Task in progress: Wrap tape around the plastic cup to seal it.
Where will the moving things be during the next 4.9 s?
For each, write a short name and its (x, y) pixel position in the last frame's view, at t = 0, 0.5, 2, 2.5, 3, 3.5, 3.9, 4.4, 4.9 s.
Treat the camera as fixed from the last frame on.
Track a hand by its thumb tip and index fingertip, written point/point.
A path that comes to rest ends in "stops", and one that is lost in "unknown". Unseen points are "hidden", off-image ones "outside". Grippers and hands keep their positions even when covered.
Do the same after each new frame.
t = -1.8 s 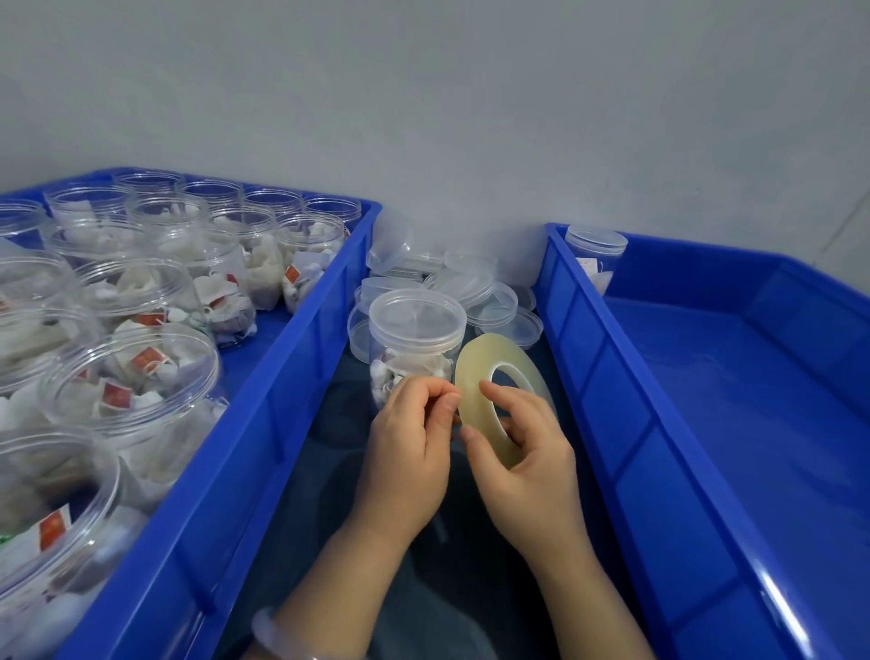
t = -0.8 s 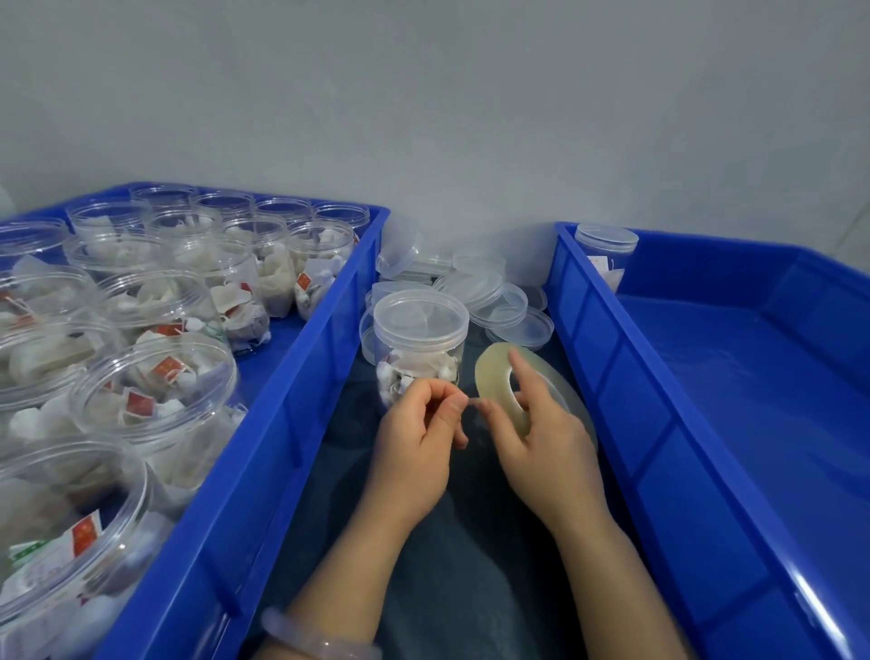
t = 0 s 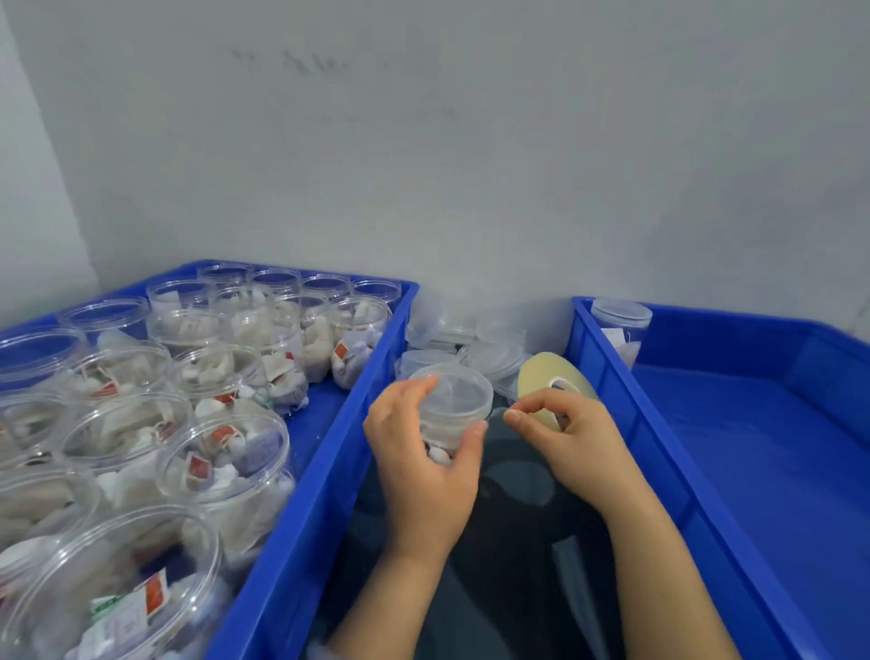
clear plastic cup of tea bags with lid: (447, 422) (450, 428) (456, 473) (460, 482) (456, 484) (458, 495) (468, 491) (461, 470) (450, 480)
roll of clear yellowish tape: (559, 401) (523, 405) (556, 445) (556, 470) (552, 470) (559, 445) (561, 467) stops
left hand: (483, 420)/(443, 380) (501, 440)/(432, 375) (456, 418)/(433, 381) (483, 436)/(447, 387) (454, 423)/(434, 386) (465, 431)/(440, 391) (480, 449)/(454, 396) (508, 485)/(445, 369) (475, 460)/(431, 373)
right hand: (505, 413)/(502, 421) (480, 423)/(482, 430) (495, 418)/(489, 400) (496, 435)/(479, 400) (486, 436)/(470, 393) (501, 441)/(485, 389) (494, 452)/(478, 380) (493, 469)/(473, 388) (503, 456)/(474, 397)

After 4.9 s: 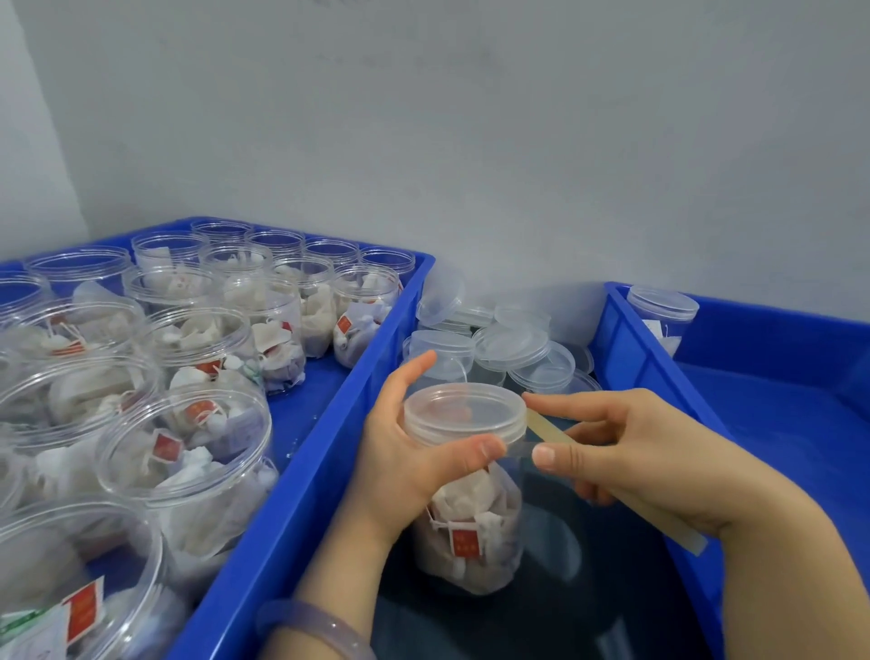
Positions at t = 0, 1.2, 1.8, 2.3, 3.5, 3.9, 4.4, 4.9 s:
clear plastic cup of tea bags with lid: (466, 486) (462, 472) (468, 476) (476, 476) (470, 473) stops
roll of clear yellowish tape: (612, 479) (604, 481) (611, 476) (621, 491) (603, 490) (604, 494) (600, 494) (597, 491)
left hand: (501, 466)/(448, 354) (512, 453)/(432, 352) (519, 446)/(434, 358) (520, 460)/(445, 365) (534, 473)/(456, 379) (521, 446)/(458, 383) (502, 441)/(455, 387) (498, 450)/(462, 392)
right hand: (543, 466)/(501, 387) (531, 455)/(492, 377) (509, 452)/(497, 378) (513, 450)/(500, 399) (520, 453)/(483, 385) (504, 439)/(485, 384) (506, 439)/(499, 390) (503, 447)/(500, 387)

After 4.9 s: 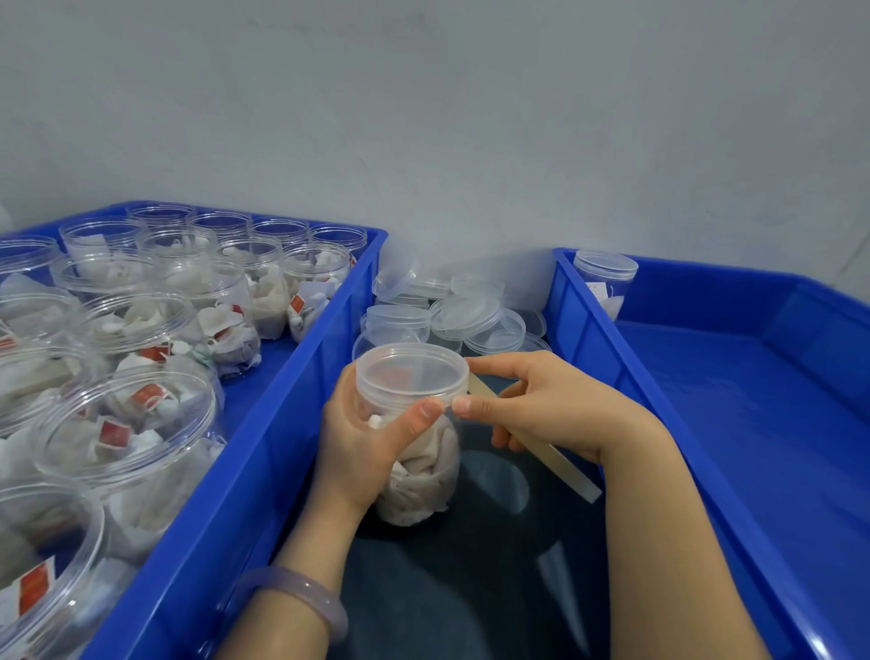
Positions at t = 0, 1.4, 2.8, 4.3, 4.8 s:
clear plastic cup of tea bags with lid: (413, 433) (415, 421) (427, 423) hidden (440, 416)
roll of clear yellowish tape: (533, 438) (526, 438) (533, 452) hidden (527, 460)
left hand: (436, 407)/(407, 358) (463, 426)/(391, 336) (458, 383)/(465, 352) (465, 363)/(445, 328) (473, 400)/(457, 331)
right hand: (444, 405)/(446, 352) (446, 402)/(427, 358) (473, 399)/(430, 362) (433, 483)/(433, 461) (445, 468)/(478, 419)

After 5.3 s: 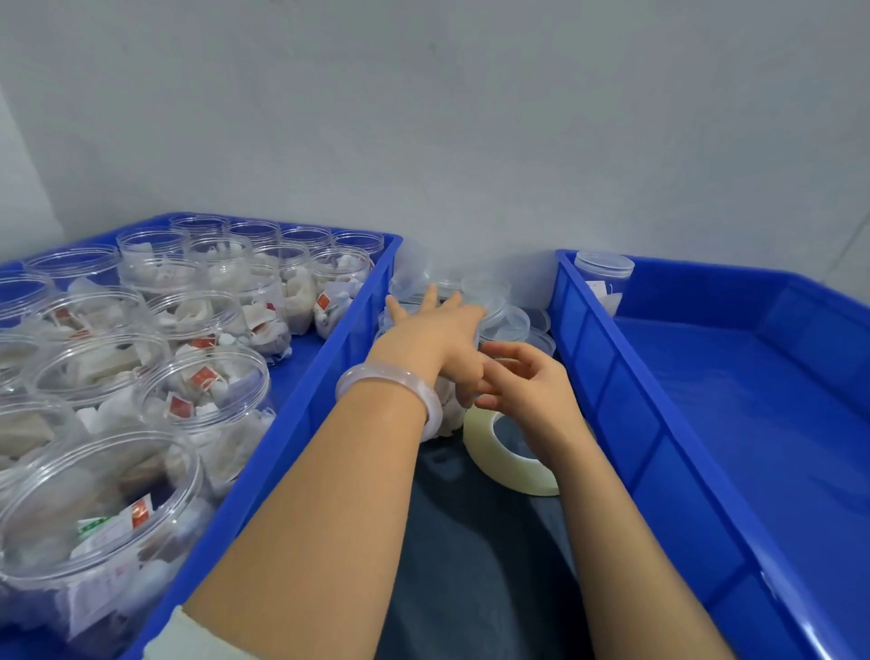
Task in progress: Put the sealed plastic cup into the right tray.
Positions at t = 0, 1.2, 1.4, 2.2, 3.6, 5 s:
clear plastic cup of tea bags with lid: (446, 392) (429, 373) (424, 377) (430, 382) stops
left hand: (462, 394)/(481, 306) (385, 333)/(409, 328) (370, 329)/(406, 350) (379, 320)/(412, 342) (363, 320)/(390, 326) (374, 318)/(413, 338)
right hand: (474, 364)/(480, 348) (462, 372)/(466, 368) (454, 380)/(460, 380) (450, 367)/(461, 369) (463, 371)/(466, 361) (466, 358)/(485, 343)

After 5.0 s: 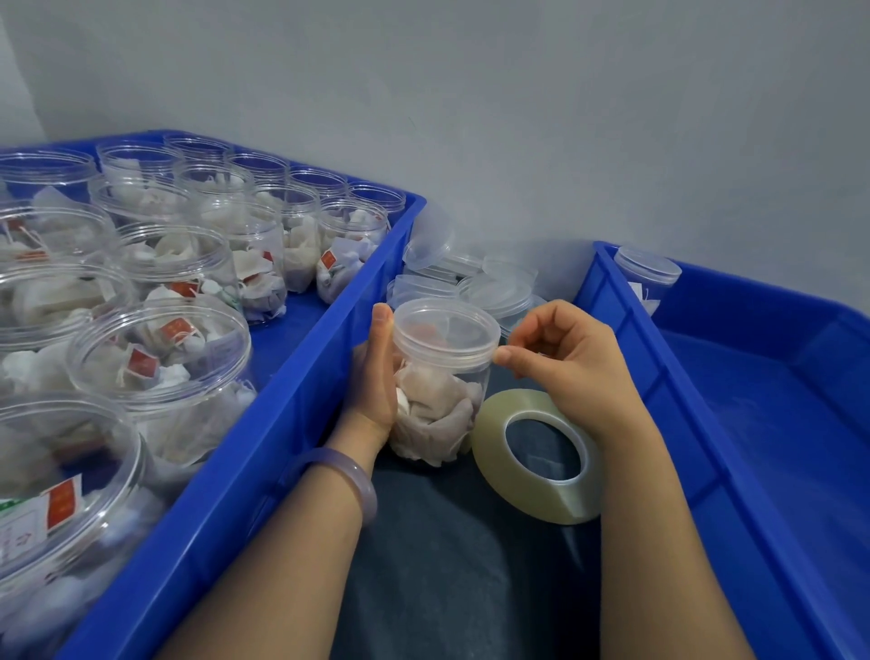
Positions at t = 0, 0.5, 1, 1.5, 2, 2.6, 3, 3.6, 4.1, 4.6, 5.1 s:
clear plastic cup of tea bags with lid: (440, 381) (437, 384) (442, 386) (456, 389) (458, 385) (459, 383) (457, 387) stops
left hand: (388, 291)/(427, 318) (393, 308)/(440, 327) (403, 309)/(442, 320) (446, 277)/(465, 275) (449, 297)/(456, 302) (438, 303)/(457, 299) (442, 300)/(459, 293) (424, 317)/(457, 311) (433, 329)/(457, 327) (429, 326)/(442, 299) (431, 329)/(462, 317)
right hand: (490, 354)/(515, 340) (483, 252)/(489, 249) (468, 283)/(499, 259) (474, 304)/(490, 283) (488, 311)/(468, 292) (494, 322)/(469, 302) (496, 321)/(467, 302) (499, 340)/(472, 311) (499, 339)/(481, 307) (499, 337)/(478, 308) (498, 338)/(491, 300)

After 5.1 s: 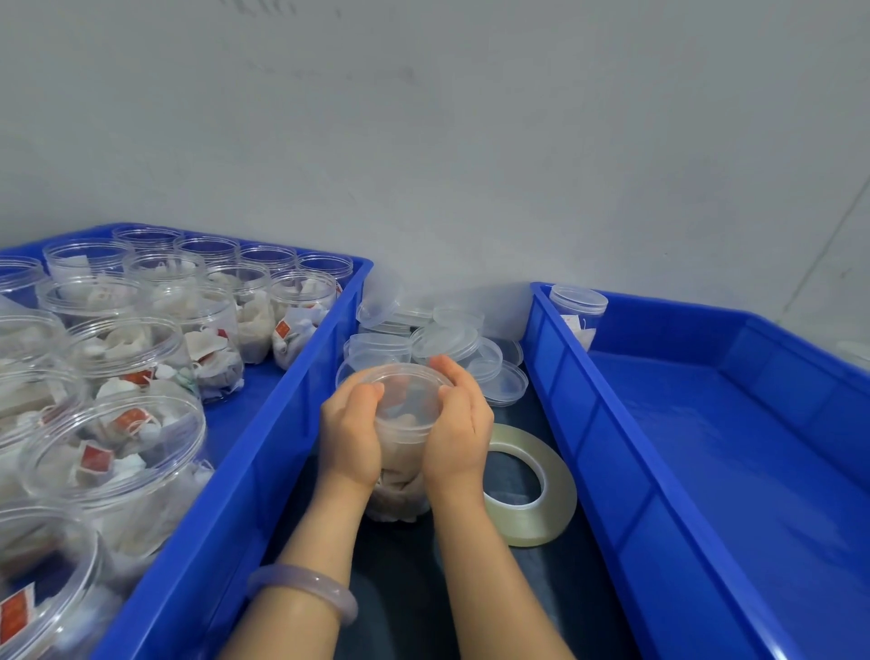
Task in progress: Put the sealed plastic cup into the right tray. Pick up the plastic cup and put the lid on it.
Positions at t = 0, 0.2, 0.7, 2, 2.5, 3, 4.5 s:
clear plastic cup of tea bags with lid: (401, 441) (401, 441) (410, 435) (607, 339) (593, 339) stops
open clear plastic cup of tea bags: (302, 318) (302, 318) (302, 318) (302, 318) (301, 295) (300, 268) (400, 419)
translucent round plastic lid: (477, 358) (477, 358) (477, 358) (477, 358) (477, 358) (477, 358) (473, 377)
left hand: (380, 386)/(408, 371) (377, 382)/(397, 361) (382, 366)/(406, 357) (605, 318)/(571, 276) (325, 307)/(309, 282) (299, 244)/(300, 244) (357, 379)/(378, 359)
right hand: (444, 385)/(435, 351) (443, 383)/(423, 356) (450, 371)/(422, 351) (597, 358)/(589, 365) (345, 316)/(339, 304) (341, 309)/(369, 277) (469, 391)/(481, 368)

